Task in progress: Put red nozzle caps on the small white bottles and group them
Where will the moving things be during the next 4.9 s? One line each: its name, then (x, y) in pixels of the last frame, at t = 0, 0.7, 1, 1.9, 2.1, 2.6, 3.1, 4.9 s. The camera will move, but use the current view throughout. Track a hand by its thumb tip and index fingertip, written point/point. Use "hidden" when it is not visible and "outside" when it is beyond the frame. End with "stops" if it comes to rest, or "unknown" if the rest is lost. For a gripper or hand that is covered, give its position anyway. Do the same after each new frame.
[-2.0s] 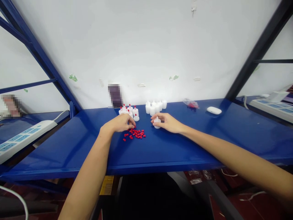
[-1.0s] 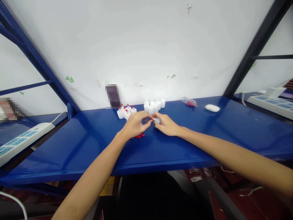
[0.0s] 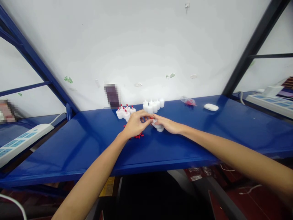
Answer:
small white bottle: (157, 125) (161, 126) (161, 127) (161, 127) (161, 127) (160, 125) (126, 113) hidden
red nozzle cap: (152, 118) (159, 119) (160, 120) (158, 122) hidden hidden hidden hidden
left hand: (153, 119)/(155, 119) (158, 119)/(162, 117) (159, 119)/(162, 118) (157, 122)/(162, 121) (158, 124)/(161, 123) (160, 124)/(162, 124) (131, 109)/(131, 108) unknown
right hand: (155, 123)/(149, 121) (160, 124)/(155, 122) (161, 125)/(156, 120) (160, 126)/(153, 124) (158, 124)/(155, 125) (158, 123)/(157, 125) (157, 116)/(156, 120) (151, 105)/(146, 104)

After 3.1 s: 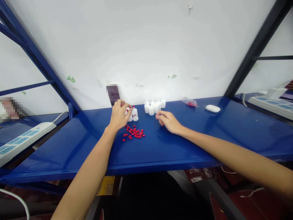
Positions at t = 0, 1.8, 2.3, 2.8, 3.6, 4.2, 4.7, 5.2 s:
small white bottle: hidden (153, 109) (156, 114) (158, 118) (155, 119) (158, 121) (154, 117) (128, 111)
red nozzle cap: hidden hidden hidden hidden (148, 117) (154, 119) (150, 112) hidden
right hand: (158, 116)/(158, 120) (152, 106)/(148, 105) (156, 112)/(153, 110) (158, 118)/(152, 116) (155, 119)/(154, 124) (154, 119)/(156, 125) (155, 114)/(152, 118) (154, 124)/(151, 124)

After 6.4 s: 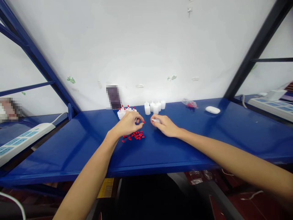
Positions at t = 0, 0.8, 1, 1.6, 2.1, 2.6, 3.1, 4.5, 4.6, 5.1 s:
small white bottle: (156, 121) (155, 123) (155, 123) (156, 125) (149, 120) (140, 121) stops
small white bottle: hidden hidden hidden hidden hidden hidden (157, 125) (146, 116) (140, 115) (135, 116)
red nozzle cap: (143, 122) (150, 123) (151, 123) (153, 125) (146, 117) (138, 116) stops
red nozzle cap: hidden hidden hidden hidden hidden (133, 124) (147, 121) (142, 115) hidden hidden
left hand: (142, 124)/(143, 124) (148, 124)/(150, 123) (148, 125)/(150, 124) (151, 127)/(153, 126) (147, 119)/(145, 120) (133, 123)/(132, 123) (144, 124)/(146, 122) (143, 118)/(142, 116) (138, 116)/(138, 114) (138, 117)/(139, 114)
right hand: (153, 123)/(152, 124) (152, 125)/(155, 128) (150, 123)/(154, 129) (150, 124)/(155, 131) (153, 117)/(151, 121) (153, 120)/(153, 126) (154, 120)/(152, 127) (153, 117)/(151, 120) stops

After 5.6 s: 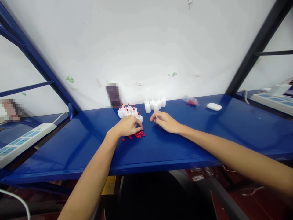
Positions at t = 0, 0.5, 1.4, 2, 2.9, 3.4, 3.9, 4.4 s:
small white bottle: (155, 119) (155, 121) (154, 124) (137, 112) (133, 113) (133, 113) (135, 115) (135, 115)
small white bottle: hidden hidden hidden hidden (147, 99) (147, 103) (155, 114) (160, 117)
small white bottle: hidden hidden hidden hidden (147, 105) (147, 108) (155, 119) (161, 122)
small white bottle: hidden hidden hidden hidden (147, 110) (147, 111) (153, 124) (160, 127)
red nozzle cap: (141, 128) (151, 120) (140, 113) (134, 109) hidden hidden hidden hidden
left hand: (142, 129)/(142, 130) (150, 122)/(152, 120) (154, 127)/(156, 127) (137, 110)/(137, 110) (135, 109)/(136, 111) (132, 108)/(134, 112) (127, 125)/(128, 127) (131, 128)/(131, 128)
right hand: (157, 121)/(152, 122) (152, 123)/(150, 123) (154, 125)/(150, 123) (153, 118)/(150, 118) (147, 98)/(144, 93) (146, 102)/(144, 99) (154, 114)/(151, 112) (158, 118)/(154, 118)

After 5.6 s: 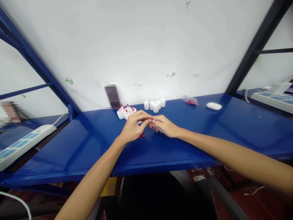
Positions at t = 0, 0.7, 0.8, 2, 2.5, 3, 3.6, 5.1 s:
small white bottle: (155, 123) (155, 123) (154, 121) (149, 123) (154, 123) (157, 121) (148, 120) (129, 122)
red nozzle cap: (152, 119) (151, 120) (149, 117) (144, 123) (150, 119) (147, 118) (143, 117) hidden
left hand: (152, 120)/(156, 119) (155, 121)/(157, 121) (149, 118)/(150, 118) (147, 118)/(136, 115) (152, 119)/(137, 120) (147, 119)/(133, 122) (141, 116)/(137, 123) (129, 115)/(124, 121)
right hand: (152, 123)/(153, 128) (150, 118)/(152, 127) (151, 116)/(149, 122) (149, 123)/(150, 128) (149, 114)/(150, 128) (152, 114)/(155, 125) (150, 117)/(147, 123) (149, 121)/(147, 125)

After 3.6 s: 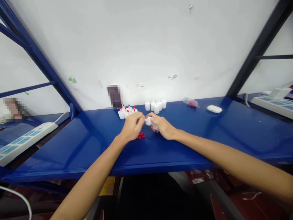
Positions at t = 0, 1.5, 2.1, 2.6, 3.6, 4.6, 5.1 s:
small white bottle: (148, 121) (130, 122) stops
small white bottle: (154, 125) (154, 126) (157, 126) (158, 124) (159, 123) (126, 115) hidden
red nozzle cap: (144, 118) hidden (128, 116) stops
red nozzle cap: hidden hidden (135, 129) (149, 118) (155, 119) hidden hidden
left hand: (142, 116)/(137, 124) (130, 115)/(124, 121) (136, 129)/(137, 130) (149, 119)/(149, 118) (160, 123)/(159, 123) (130, 115)/(129, 114) (127, 123)/(123, 128)
right hand: (150, 118)/(147, 123) (149, 122)/(148, 125) (153, 121)/(151, 129) (156, 118)/(154, 127) (157, 121)/(157, 123) (155, 126)/(151, 123) (156, 120)/(155, 118)

